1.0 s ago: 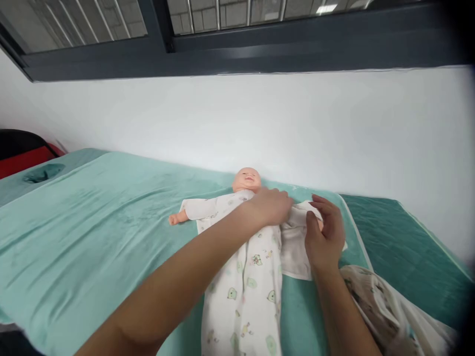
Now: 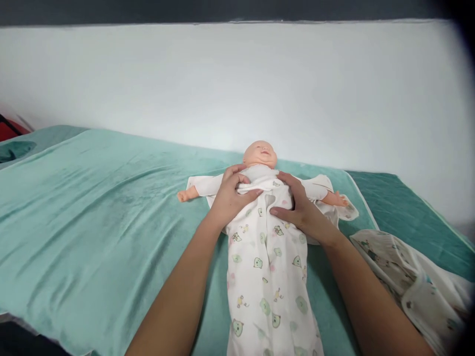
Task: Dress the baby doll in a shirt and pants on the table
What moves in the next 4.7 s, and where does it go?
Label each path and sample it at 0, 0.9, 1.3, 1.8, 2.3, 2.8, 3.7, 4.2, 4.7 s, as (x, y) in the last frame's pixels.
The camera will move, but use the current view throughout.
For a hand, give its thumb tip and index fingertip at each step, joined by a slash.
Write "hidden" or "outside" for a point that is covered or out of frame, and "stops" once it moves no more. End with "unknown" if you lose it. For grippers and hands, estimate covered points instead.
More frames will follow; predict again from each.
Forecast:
baby pants with pale green print: (267, 267) (267, 279) (268, 288) (268, 286) (271, 294) (270, 278) (272, 274) (269, 285) (274, 285)
left hand: (260, 191)/(251, 187) (262, 196)/(248, 197) (250, 193)/(239, 198) (242, 203)/(235, 206) (241, 241)/(235, 238) (249, 223)/(241, 210) (259, 261)/(247, 252) (252, 260)/(247, 246) (253, 278)/(249, 279)
right hand: (271, 210)/(278, 176) (273, 210)/(280, 211) (288, 220)/(297, 229) (290, 232)/(292, 233) (290, 223)/(305, 239) (292, 229)/(289, 221) (286, 228)/(292, 229) (294, 272)/(306, 286) (289, 255)/(302, 267)

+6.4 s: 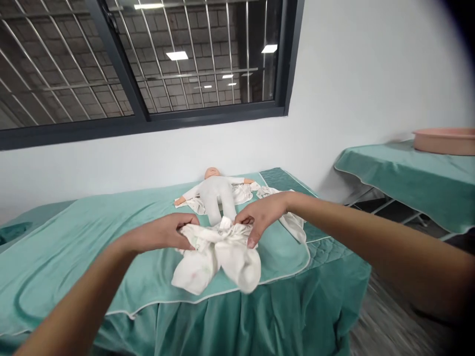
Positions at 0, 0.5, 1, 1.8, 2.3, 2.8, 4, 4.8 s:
baby doll with white cloth body: (216, 189) (216, 189) (216, 189) (214, 194) (220, 193) (175, 197) (159, 202) (159, 202)
baby pants with pale green print: (219, 254) (222, 228) (215, 223) (197, 232) (186, 213) (186, 213) (200, 228) (217, 217)
white baby shirt with faint print: (242, 193) (242, 193) (242, 193) (242, 193) (242, 193) (242, 193) (222, 197) (214, 196)
left hand: (196, 245)/(196, 236) (189, 193)/(174, 189) (184, 157)/(175, 170) (187, 219)/(182, 209) (211, 193)/(215, 195) (162, 196)/(169, 201) (208, 213)/(210, 211) (206, 192)/(203, 184)
right hand: (253, 245)/(241, 239) (238, 206)/(228, 194) (227, 161)/(230, 168) (206, 191)/(206, 185) (216, 177)/(226, 175) (178, 179)/(189, 178) (208, 190)/(208, 193) (216, 206)/(212, 203)

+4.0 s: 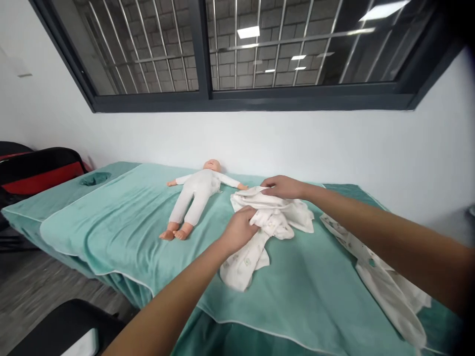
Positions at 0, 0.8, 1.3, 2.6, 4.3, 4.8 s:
baby pants with pale green print: (249, 247) (282, 249) (249, 226) outside (112, 321) (112, 321)
white baby shirt with faint print: (278, 208) (278, 211) (262, 204) outside (104, 330) (104, 330)
left hand: (258, 225)/(261, 224) (269, 202)/(268, 190) (249, 228)/(239, 194) outside unknown
right hand: (263, 194)/(260, 195) (278, 225)/(267, 214) unknown

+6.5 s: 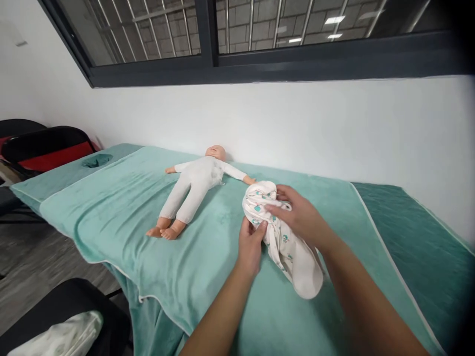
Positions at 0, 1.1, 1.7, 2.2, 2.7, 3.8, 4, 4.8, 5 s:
baby shirt with teal print: (271, 222) (280, 240) (272, 236) (288, 249) (290, 251) (331, 315) (312, 260) (279, 273) (279, 265)
baby pants with teal print: (297, 257) (325, 203) (278, 250) hidden hidden (451, 301) stops
left hand: (266, 221)/(259, 207) (241, 216)/(249, 209) (259, 220)/(254, 210) (253, 217)/(252, 211) (253, 215)/(251, 212) (234, 191)/(259, 185) (232, 193)/(253, 188) (265, 232)/(266, 223) (276, 242)/(274, 236)
right hand: (269, 205)/(269, 193) (327, 202)/(320, 199) (288, 261)/(283, 240) unknown

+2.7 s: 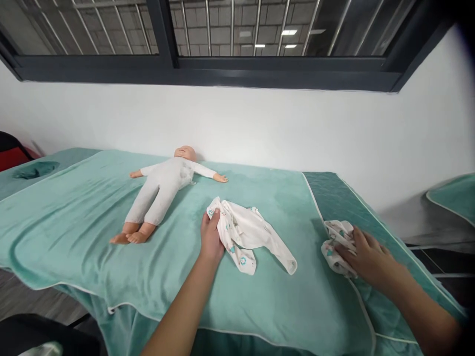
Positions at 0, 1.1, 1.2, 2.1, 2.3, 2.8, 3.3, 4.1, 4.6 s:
baby shirt with teal print: (245, 232) (250, 247) (246, 221) (239, 250) (243, 247) (243, 238) (248, 216) stops
left hand: (218, 209)/(218, 207) (185, 185)/(208, 179) (187, 188)/(205, 183) (230, 222)/(230, 214) (240, 230)/(238, 225) (237, 210)/(233, 196) (242, 195)/(235, 184) (242, 198)/(233, 190) (244, 216)/(239, 205)

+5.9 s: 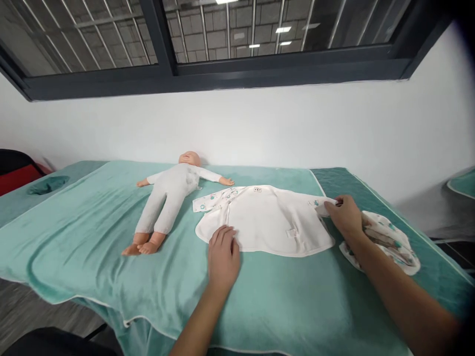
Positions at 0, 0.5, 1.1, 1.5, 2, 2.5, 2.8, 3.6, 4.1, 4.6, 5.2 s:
baby shirt with teal print: (261, 220) (262, 223) (269, 221) (265, 219) (269, 223) (270, 224) (270, 224) (267, 224) stops
left hand: (232, 241)/(238, 233) (232, 241)/(238, 233) (229, 241)/(234, 232) (211, 225)/(205, 217) (224, 231)/(224, 230) (249, 245)/(254, 241) (243, 238)/(245, 239) (229, 236)/(235, 233) (225, 237)/(233, 235) (227, 239)/(234, 237) (230, 239)/(237, 234)
right hand: (327, 203)/(332, 200) (311, 209)/(305, 203) (233, 195)/(240, 187) (240, 192)/(242, 187) (244, 194)/(243, 190) (256, 199)/(255, 194) (254, 197)/(254, 194) (231, 211)/(230, 201) (231, 231)/(231, 213) (232, 258)/(226, 234) (246, 268)/(242, 246)

